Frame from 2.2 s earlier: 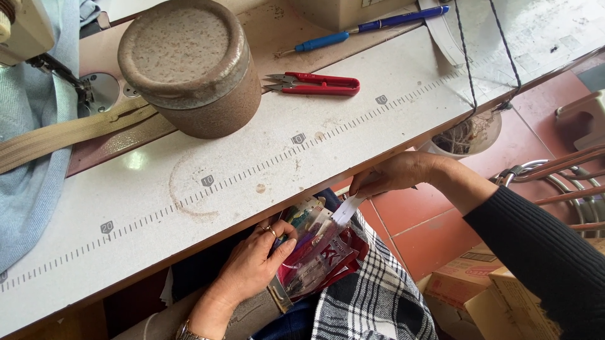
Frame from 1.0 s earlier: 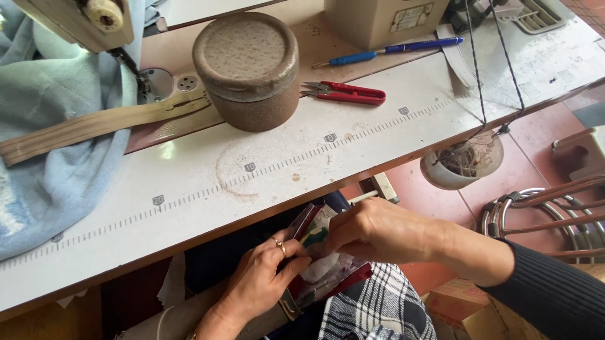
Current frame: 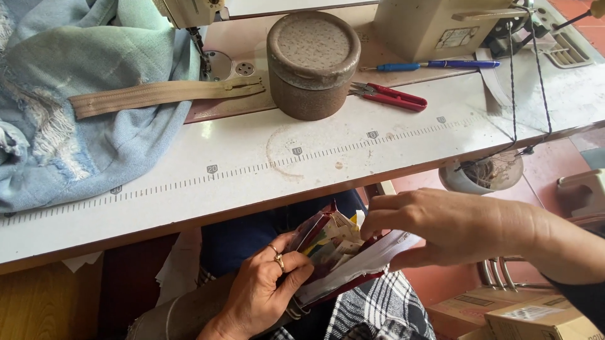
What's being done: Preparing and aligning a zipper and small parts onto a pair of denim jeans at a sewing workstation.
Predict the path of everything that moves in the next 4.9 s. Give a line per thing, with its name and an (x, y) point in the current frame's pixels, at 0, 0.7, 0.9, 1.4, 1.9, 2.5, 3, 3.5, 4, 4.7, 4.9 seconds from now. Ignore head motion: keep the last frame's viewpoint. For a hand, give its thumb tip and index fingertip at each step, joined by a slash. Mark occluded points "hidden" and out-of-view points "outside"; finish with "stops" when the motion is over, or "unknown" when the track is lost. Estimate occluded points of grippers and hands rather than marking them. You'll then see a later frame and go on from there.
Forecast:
brown canister lid: (312, 65) (312, 65) (312, 65) (312, 65) (312, 65) (312, 65) (312, 65) (301, 70) (225, 234) (132, 286) (129, 294)
brown cylindrical canister: (200, 310) (200, 310) (200, 310) (200, 310) (200, 310) (240, 295) (186, 314) outside (100, 337) outside outside
red plastic bag of small parts: (338, 257) (330, 248) (337, 246) (339, 245) (333, 240) (325, 252) (80, 324) (112, 291) (115, 279) hidden hidden
left hand: (311, 268)/(313, 271) (319, 259)/(326, 258) (317, 258)/(324, 264) (317, 257)/(321, 258) (322, 253)/(324, 256) (281, 333)/(264, 242) unknown
right hand: (388, 267)/(365, 241) (345, 259)/(353, 265) (365, 260)/(354, 248) (384, 245)/(367, 222) (344, 253)/(337, 208) (329, 249)/(331, 227) outside/(47, 299) (268, 91)/(268, 8) (193, 283)/(171, 183) outside outside

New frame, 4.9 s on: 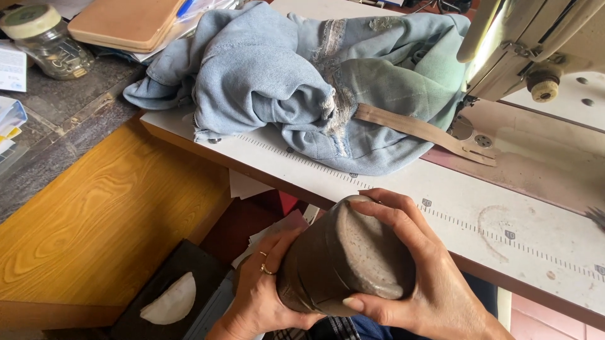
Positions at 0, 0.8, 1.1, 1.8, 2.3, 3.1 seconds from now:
brown canister lid: (357, 255) (348, 263) (339, 257) (209, 222) (172, 226) (158, 259)
brown cylindrical canister: (295, 281) (289, 281) (281, 284) (221, 265) (200, 252) (200, 264)
left hand: (327, 306)/(296, 232) (330, 311)/(301, 233) (323, 310)/(291, 230) (236, 263)/(192, 230) (207, 243)/(170, 237) (203, 274)/(184, 262)
right hand: (349, 302)/(351, 207) (339, 322)/(341, 219) (330, 312)/(333, 212) (351, 255)/(346, 194) (408, 218)/(394, 207) (414, 216)/(396, 215)

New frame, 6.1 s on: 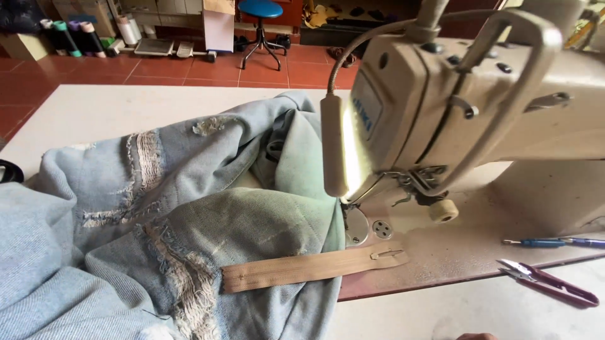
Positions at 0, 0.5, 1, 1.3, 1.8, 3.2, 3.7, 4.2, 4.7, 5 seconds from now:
beige zipper: (314, 267) (314, 267) (312, 263) (418, 303) (441, 274) (467, 257) (497, 258) (486, 249) stops

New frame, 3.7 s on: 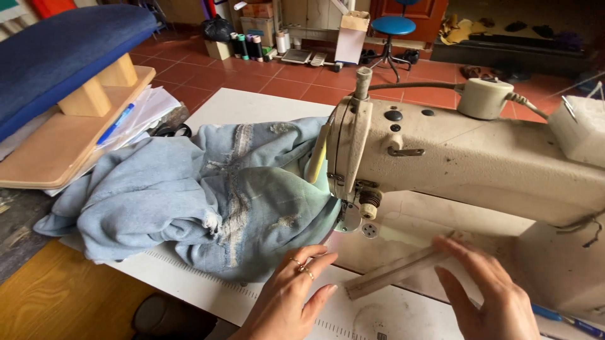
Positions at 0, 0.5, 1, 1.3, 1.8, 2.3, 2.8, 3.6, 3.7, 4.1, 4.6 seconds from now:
light blue denim jeans: (199, 198) (199, 198) (199, 198) (199, 198) (190, 178) (240, 180) (221, 176) (246, 196) (247, 197) (249, 196) (236, 196)
left hand: (331, 286)/(336, 256) (294, 255)/(294, 206) (288, 254)/(284, 209) (155, 248)/(117, 173) (77, 182)/(120, 136) (226, 244)/(252, 239) (170, 216)/(197, 198) (226, 203)/(215, 150) (228, 208)/(220, 160) (216, 191)/(217, 181) (220, 185)/(167, 199)
right hand: (442, 274)/(438, 240) (421, 259)/(422, 265) (419, 249)/(420, 262) (423, 258)/(421, 275) (321, 278)/(320, 236) (254, 252)/(267, 254) (275, 229)/(275, 236) (247, 265)/(262, 220) (245, 268)/(259, 222) (246, 277)/(254, 240) (255, 278)/(256, 244)

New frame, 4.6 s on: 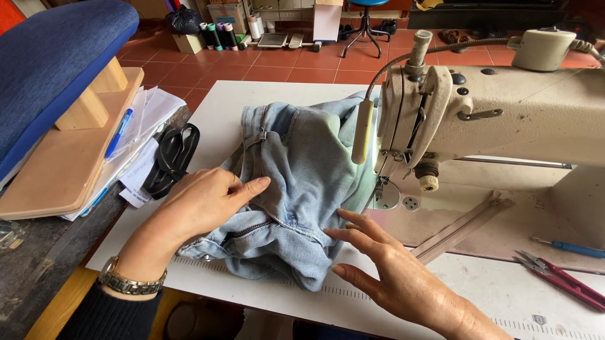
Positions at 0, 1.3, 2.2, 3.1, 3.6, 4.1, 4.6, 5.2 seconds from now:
light blue denim jeans: (288, 189) (281, 161) (267, 179) (282, 197) (270, 196) (263, 188) (271, 207) (270, 197)
blue seam ripper: (575, 248) (575, 248) (389, 238) (410, 250) (366, 253) (334, 256) (332, 245) (353, 221)
left hand: (269, 181)/(218, 204) (289, 243)/(298, 224) (286, 245)/(286, 237) (284, 232)/(284, 210) (246, 211)/(231, 208) (250, 272)/(247, 260) (320, 283)/(322, 280) (287, 228)/(278, 227)
right hand: (334, 270)/(323, 235) (442, 255)/(435, 247) (378, 239)/(363, 234) (412, 249)/(379, 250) (368, 249)/(357, 245) (310, 262)/(310, 266) (311, 260)/(306, 235) (329, 225)/(335, 239)

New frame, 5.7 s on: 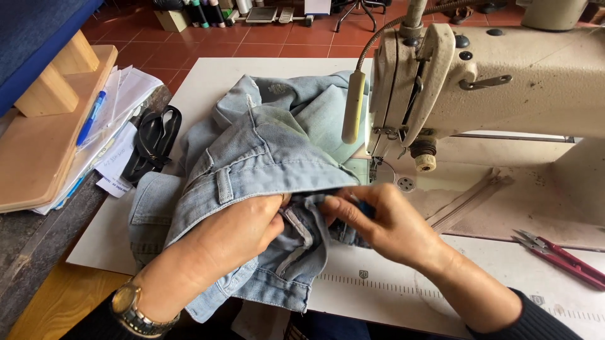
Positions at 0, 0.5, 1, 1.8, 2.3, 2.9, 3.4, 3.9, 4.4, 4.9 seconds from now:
light blue denim jeans: (255, 179) (261, 164) (260, 158) (261, 158) (262, 158) (266, 156) (263, 157) (265, 160) stops
blue seam ripper: (362, 206) (349, 200) (350, 192) (351, 193) (352, 193) (354, 192) (356, 190) (352, 190) (361, 183) (356, 190)
left hand: (276, 222)/(273, 220) (278, 184)/(286, 170) (282, 178)/(289, 169) (283, 176)/(290, 170) (283, 176)/(290, 170) (310, 195)/(297, 180) (296, 195)/(299, 191) (289, 207)/(276, 225) (293, 209)/(295, 216) (288, 213)/(268, 231)
right hand: (324, 200)/(321, 218) (321, 209)/(326, 223) (321, 189)/(319, 203) (317, 200)/(318, 202) (318, 202)/(318, 198) (323, 200)/(322, 184) (328, 191)/(323, 182) (327, 188)/(322, 185) (336, 178)/(339, 189) (331, 189)/(334, 196)

